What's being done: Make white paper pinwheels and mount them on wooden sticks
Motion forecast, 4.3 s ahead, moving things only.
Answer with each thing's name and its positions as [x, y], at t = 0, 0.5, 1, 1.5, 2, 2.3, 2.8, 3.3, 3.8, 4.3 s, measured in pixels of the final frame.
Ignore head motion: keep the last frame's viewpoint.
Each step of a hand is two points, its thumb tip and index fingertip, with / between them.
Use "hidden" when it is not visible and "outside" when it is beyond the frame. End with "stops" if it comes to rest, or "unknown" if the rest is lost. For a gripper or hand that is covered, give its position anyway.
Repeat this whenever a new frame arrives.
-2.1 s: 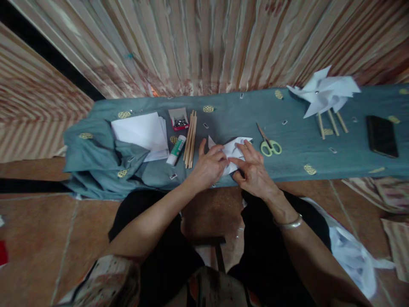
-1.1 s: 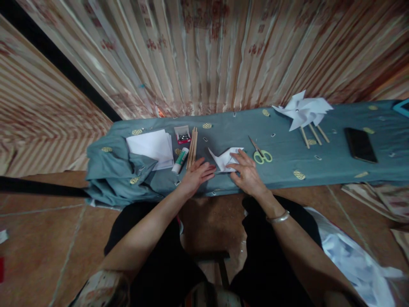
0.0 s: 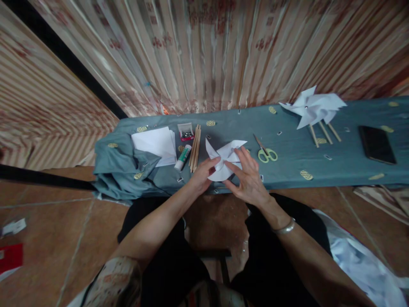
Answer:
white paper pinwheel: [224, 159] [224, 159] [224, 160] [224, 160] [224, 161] [224, 159] [225, 156] [218, 154] [199, 140] [172, 126]
left hand: [223, 158]/[224, 159] [227, 163]/[223, 159] [228, 164]/[224, 160] [229, 166]/[224, 161] [227, 165]/[223, 160] [228, 164]/[223, 158] [227, 160]/[221, 156] [219, 159]/[213, 152] [202, 145]/[197, 140] [172, 130]/[169, 126]

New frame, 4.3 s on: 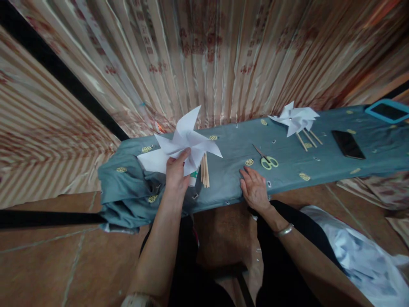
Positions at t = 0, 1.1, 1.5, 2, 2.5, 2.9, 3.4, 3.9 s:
white paper pinwheel: [189, 145] [154, 150] [157, 149] [162, 148] [166, 145] [165, 144] [169, 143] [171, 144]
left hand: [191, 149]/[185, 146] [157, 152]/[152, 150] [160, 151]/[154, 149] [167, 150]/[160, 149] [171, 147]/[165, 146] [171, 145]/[164, 144] [173, 145]/[166, 143] [175, 145]/[168, 144]
right hand: [240, 180]/[238, 170] [211, 163]/[211, 163] [203, 162]/[208, 164] [207, 162]/[208, 164] [208, 161]/[209, 164] [209, 164]/[209, 167] [210, 162]/[210, 162] [237, 152]/[234, 150]

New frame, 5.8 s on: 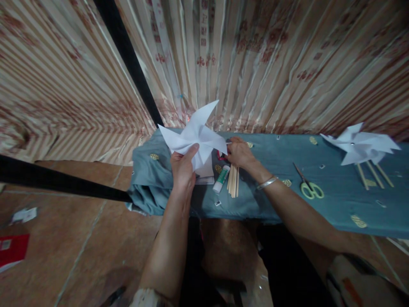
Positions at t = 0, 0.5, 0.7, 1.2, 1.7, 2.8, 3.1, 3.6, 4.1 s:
white paper pinwheel: [197, 141] [197, 141] [199, 141] [214, 142] [251, 154] [284, 161] [282, 162] stops
small metal thumbtack: hidden hidden [230, 150] [244, 158] [282, 172] [286, 168] stops
left hand: [201, 144]/[194, 139] [201, 143]/[194, 140] [202, 144]/[195, 140] [218, 146]/[211, 142] [254, 157]/[247, 155] [290, 167]/[280, 163] [289, 167]/[280, 165] [287, 168]/[281, 164] [284, 168]/[279, 164]
right hand: [227, 154]/[227, 154] [226, 153]/[225, 155] [227, 151]/[229, 154] [255, 157]/[255, 158] [284, 172]/[283, 176] [289, 172]/[286, 172] [287, 172]/[285, 172] stops

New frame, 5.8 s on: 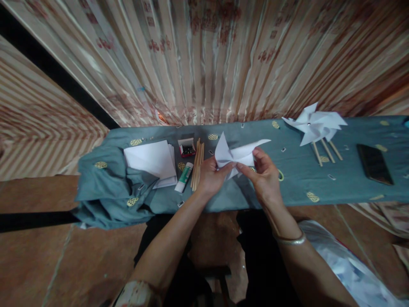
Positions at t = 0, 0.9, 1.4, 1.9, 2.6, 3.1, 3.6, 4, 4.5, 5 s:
right hand: [237, 165]/[246, 152] [238, 168]/[241, 162] [238, 167]/[240, 164] [237, 168]/[239, 164] [236, 169]/[238, 166] [236, 170]/[237, 166] stops

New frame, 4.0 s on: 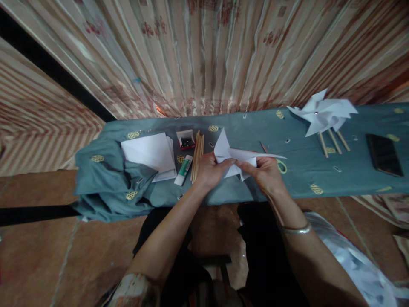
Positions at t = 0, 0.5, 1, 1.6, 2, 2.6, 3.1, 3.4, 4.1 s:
white paper pinwheel: [235, 157] [234, 156] [234, 156] [233, 156] [233, 157] [233, 158] [237, 154] [244, 156] [245, 169]
left hand: [234, 160]/[232, 157] [233, 160]/[230, 159] [233, 161]/[232, 157] [231, 162]/[231, 158] [232, 162]/[231, 160] [231, 163]/[231, 160] [228, 152]/[230, 153] [205, 156]/[208, 151] [209, 164]/[213, 155]
right hand: [235, 163]/[235, 160] [235, 161]/[235, 159] [234, 162]/[235, 160] [235, 161]/[235, 159] [234, 162]/[235, 160] [233, 162]/[233, 158] [239, 159]/[240, 157] [246, 160]/[247, 156] [251, 174]/[247, 168]

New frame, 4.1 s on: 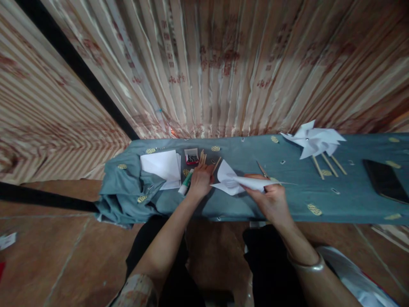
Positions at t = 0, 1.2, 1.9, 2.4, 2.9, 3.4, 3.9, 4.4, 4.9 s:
white paper pinwheel: [238, 181] [253, 202] [256, 202] [256, 201] [254, 201] [255, 199] [248, 186] [228, 195] [227, 197]
wooden stick: [214, 170] [234, 188] [234, 190] [237, 190] [236, 191] [237, 191] [228, 193] [220, 218] [222, 235]
left hand: [211, 177]/[214, 170] [225, 195]/[224, 203] [226, 193]/[231, 192] [229, 195]/[221, 206] [226, 196]/[221, 206] [229, 196]/[221, 207] [225, 197]/[230, 194] [225, 223]/[224, 215] [231, 223]/[227, 217]
right hand: [242, 184]/[240, 180] [262, 202]/[250, 192] [264, 203]/[256, 193] [262, 199]/[256, 192] [261, 200]/[255, 193] [261, 198]/[255, 193] [249, 187]/[248, 183] [224, 198]/[231, 196] [230, 197]/[232, 193]

